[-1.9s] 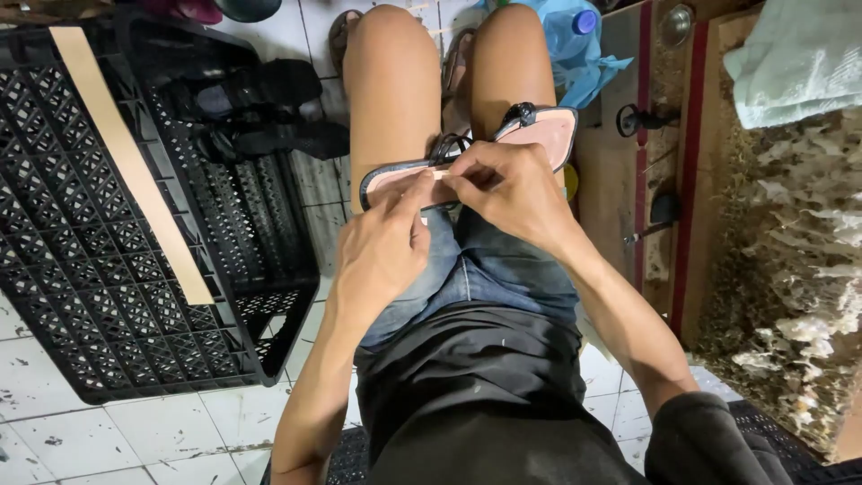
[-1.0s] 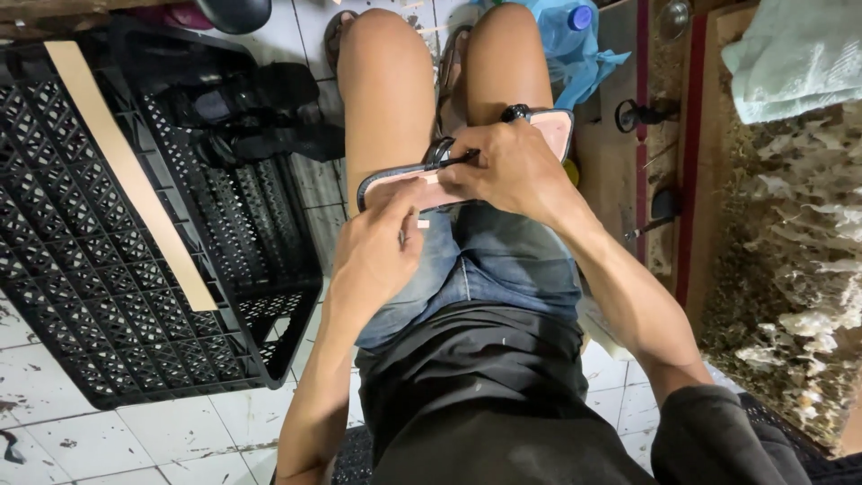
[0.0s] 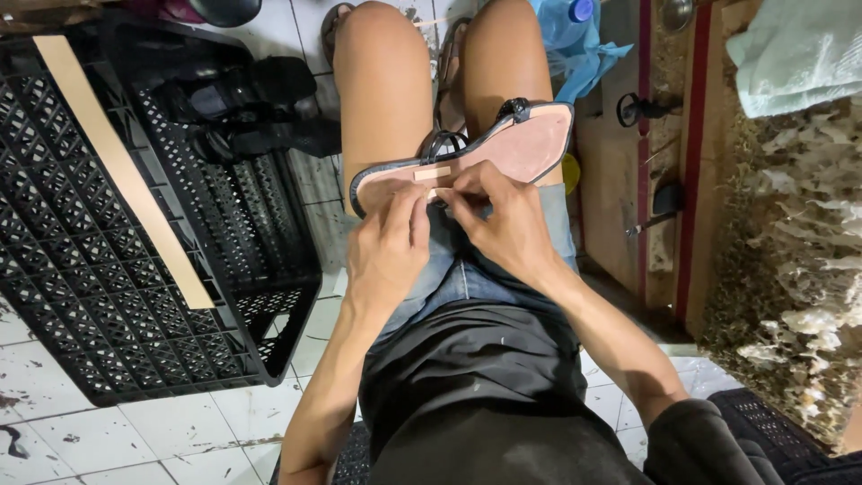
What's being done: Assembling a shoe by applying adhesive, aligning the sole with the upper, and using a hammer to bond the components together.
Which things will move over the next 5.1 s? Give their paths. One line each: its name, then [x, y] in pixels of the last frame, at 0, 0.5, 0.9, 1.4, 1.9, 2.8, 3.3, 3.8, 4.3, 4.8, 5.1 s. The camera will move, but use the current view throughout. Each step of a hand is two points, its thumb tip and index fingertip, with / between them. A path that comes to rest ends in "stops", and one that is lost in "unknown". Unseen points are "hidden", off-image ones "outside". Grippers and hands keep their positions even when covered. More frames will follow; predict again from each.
black strappy sandal upper with pink insole board: [469, 163] [465, 167] [460, 165] [479, 223] [558, 279] [851, 277] outside [831, 271] [607, 216] [550, 229] [551, 232]
black block-heeled outsole: hidden hidden hidden hidden hidden hidden outside outside [578, 337] [546, 335] [535, 325]
small beige strip: [431, 172] [431, 172] [431, 167] [488, 211] [561, 268] outside outside [845, 256] hidden hidden hidden
small beige strip: [436, 194] [436, 190] [435, 187] [481, 224] [542, 273] outside outside [843, 241] hidden hidden hidden
left hand: [422, 195]/[426, 183] [424, 189]/[396, 173] [420, 182]/[394, 150] [479, 253]/[423, 201] [559, 247]/[516, 169] outside outside outside [610, 206]/[594, 190] [547, 228]/[545, 199] [517, 224]/[554, 197]
right hand: [451, 195]/[459, 187] [455, 181]/[468, 163] [451, 182]/[456, 147] [509, 225]/[520, 197] [599, 251]/[606, 244] outside outside outside [577, 319]/[589, 291] [554, 321]/[571, 265] [546, 306]/[573, 237]

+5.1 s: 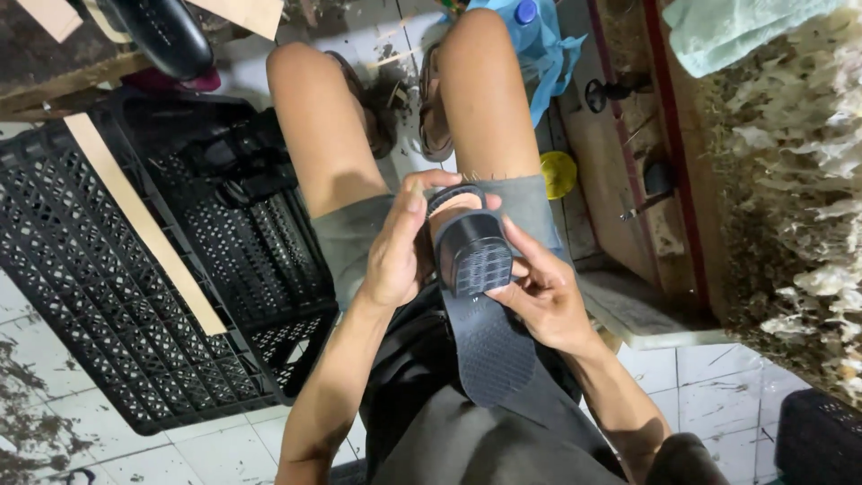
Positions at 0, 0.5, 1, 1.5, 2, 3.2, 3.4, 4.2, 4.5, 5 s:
black strappy sandal upper with pink insole board: [454, 203] [462, 214] [468, 221] [470, 224] [458, 241] [447, 249] [481, 229] [488, 221] stops
black block-heeled outsole: [482, 303] [486, 302] [492, 303] [495, 306] [499, 314] [457, 311] [492, 261] [505, 267] [500, 254] [497, 271]
left hand: [417, 199]/[458, 173] [442, 233]/[483, 197] [440, 235]/[486, 202] [442, 236]/[486, 204] [498, 288]/[471, 205] [426, 279]/[416, 231] [391, 275]/[371, 240] [466, 286]/[463, 253] [460, 286]/[460, 257] [467, 277]/[459, 262]
right hand: [493, 284]/[506, 213] [493, 289]/[512, 215] [497, 294]/[514, 219] [500, 296]/[516, 221] [501, 301]/[521, 233] [485, 345]/[471, 250] [561, 290]/[543, 201] [496, 270]/[509, 251] [490, 252]/[509, 239] [490, 251]/[501, 245]

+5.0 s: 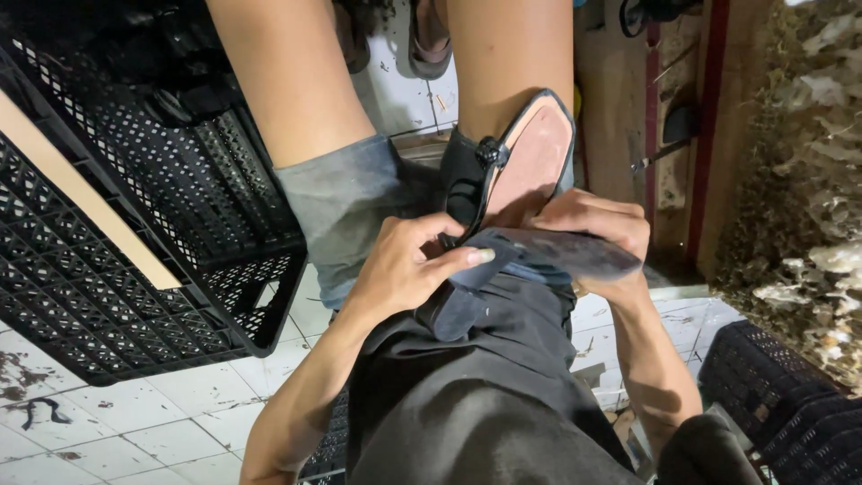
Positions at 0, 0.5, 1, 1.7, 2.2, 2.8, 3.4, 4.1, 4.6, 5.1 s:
black strappy sandal upper with pink insole board: [515, 189] [521, 168] [523, 154] [523, 152] [514, 176] [464, 202] [444, 206] [422, 221] [401, 245] [392, 271]
black block-heeled outsole: [519, 252] [515, 216] [514, 205] [509, 208] [500, 231] [462, 266] [444, 265] [420, 273] [403, 289] [415, 315]
left hand: [481, 256]/[469, 234] [492, 244]/[473, 224] [502, 233]/[480, 197] [502, 221]/[479, 213] [498, 227]/[466, 234] [443, 260]/[422, 217] [417, 266]/[404, 243] [387, 260]/[382, 261] [362, 276]/[371, 255] [399, 284]/[400, 257]
right hand: [512, 228]/[528, 224] [511, 223]/[533, 220] [522, 211]/[538, 200] [550, 184]/[568, 178] [534, 205]/[555, 190] [498, 236]/[507, 214] [484, 228]/[500, 207] [458, 251]/[468, 219] [440, 269]/[449, 250] [422, 265]/[412, 264]

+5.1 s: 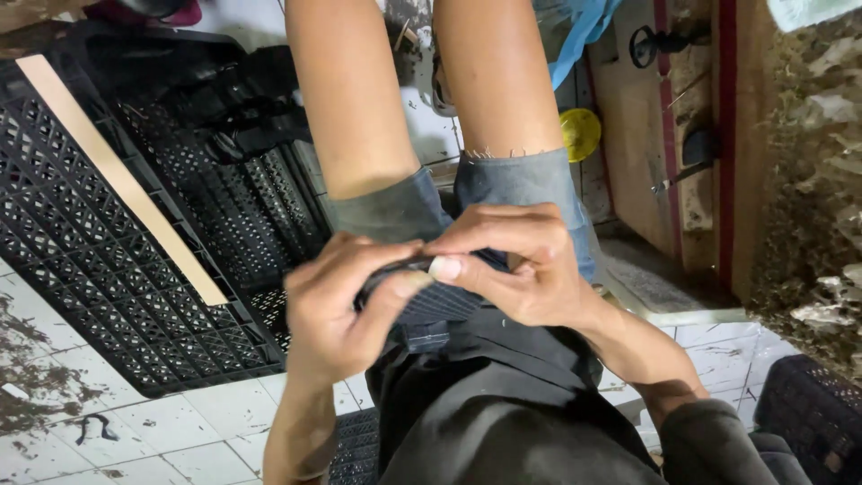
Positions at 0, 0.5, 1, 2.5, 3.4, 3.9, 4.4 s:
black strappy sandal upper with pink insole board: [411, 263] [415, 179] [391, 189] [414, 173] [422, 173] [432, 165] [433, 165]
black block-heeled outsole: [431, 302] [408, 215] [384, 225] [417, 202] [427, 198] [432, 193] [437, 189]
left hand: [417, 275]/[418, 253] [366, 240]/[348, 200] [363, 229]/[368, 201] [391, 206]/[395, 193] [405, 197]/[385, 194] [435, 191]/[421, 175] [428, 187]/[425, 185]
right hand: [436, 256]/[428, 256] [402, 217]/[413, 194] [395, 214]/[395, 218] [417, 210]/[426, 192] [449, 189]/[448, 198] [452, 171]/[442, 185] [445, 197]/[461, 193]

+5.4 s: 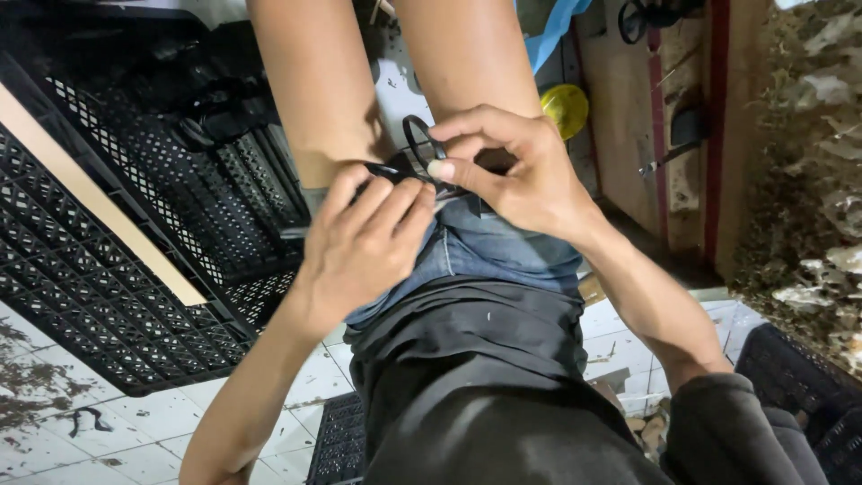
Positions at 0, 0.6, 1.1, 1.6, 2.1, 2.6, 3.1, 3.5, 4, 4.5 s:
black strappy sandal upper with pink insole board: [424, 175] [429, 179] [429, 179] [419, 174] [419, 181] [373, 171] [490, 146] [498, 159] [407, 195] [467, 197]
black block-heeled outsole: [447, 198] [475, 194] [473, 194] [456, 203] [454, 205] [423, 195] [540, 136] [547, 142] [468, 163] [412, 214]
left hand: [441, 202]/[429, 190] [424, 204]/[432, 197] [421, 207]/[432, 196] [417, 207]/[429, 194] [417, 213]/[429, 199] [395, 195]/[394, 220] [518, 324]/[425, 238] [495, 296]/[433, 260] [452, 256]/[437, 278] [412, 245]/[406, 240]
right hand: [434, 170]/[432, 134] [495, 221]/[501, 164] [488, 213]/[483, 173] [464, 214]/[456, 178] [470, 215]/[462, 185] [473, 194]/[481, 187] [524, 210]/[496, 201] [518, 222]/[499, 220] [489, 236]/[494, 244] [449, 263]/[477, 246]

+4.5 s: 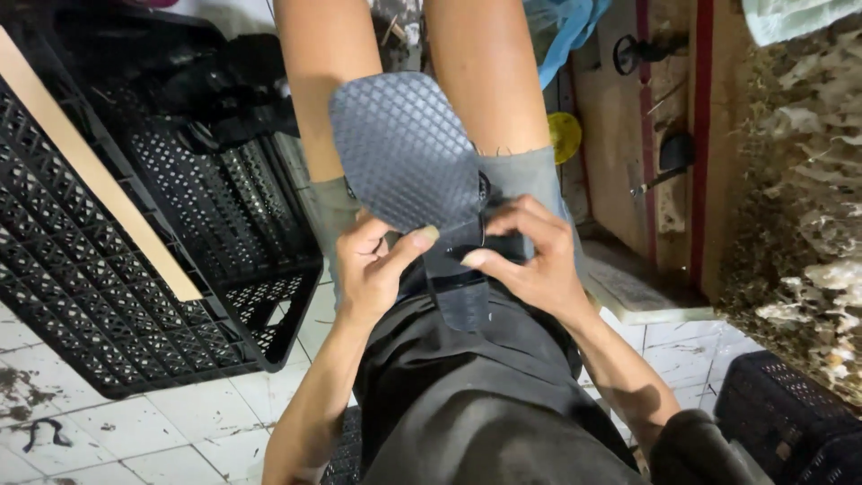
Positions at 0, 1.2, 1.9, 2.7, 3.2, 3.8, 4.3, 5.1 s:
black strappy sandal upper with pink insole board: [482, 189] hidden hidden [404, 277] [403, 196] [411, 189] [419, 201] [428, 181]
black block-heeled outsole: [428, 202] [475, 250] [471, 254] [436, 234] [424, 187] [431, 176] [443, 193] [452, 187]
cobbler's hammer with dark handle: hidden hidden hidden hidden hidden [535, 120] [559, 156] [567, 169]
left hand: [427, 232]/[421, 228] [455, 267]/[403, 240] [451, 231]/[440, 236] [370, 202]/[418, 101] [408, 166]/[403, 73] [426, 155]/[407, 66] [438, 183]/[415, 87] [440, 190]/[403, 69]
right hand: [462, 250]/[488, 236] [486, 248]/[508, 217] [459, 244]/[490, 209] [422, 71]/[432, 62] unknown

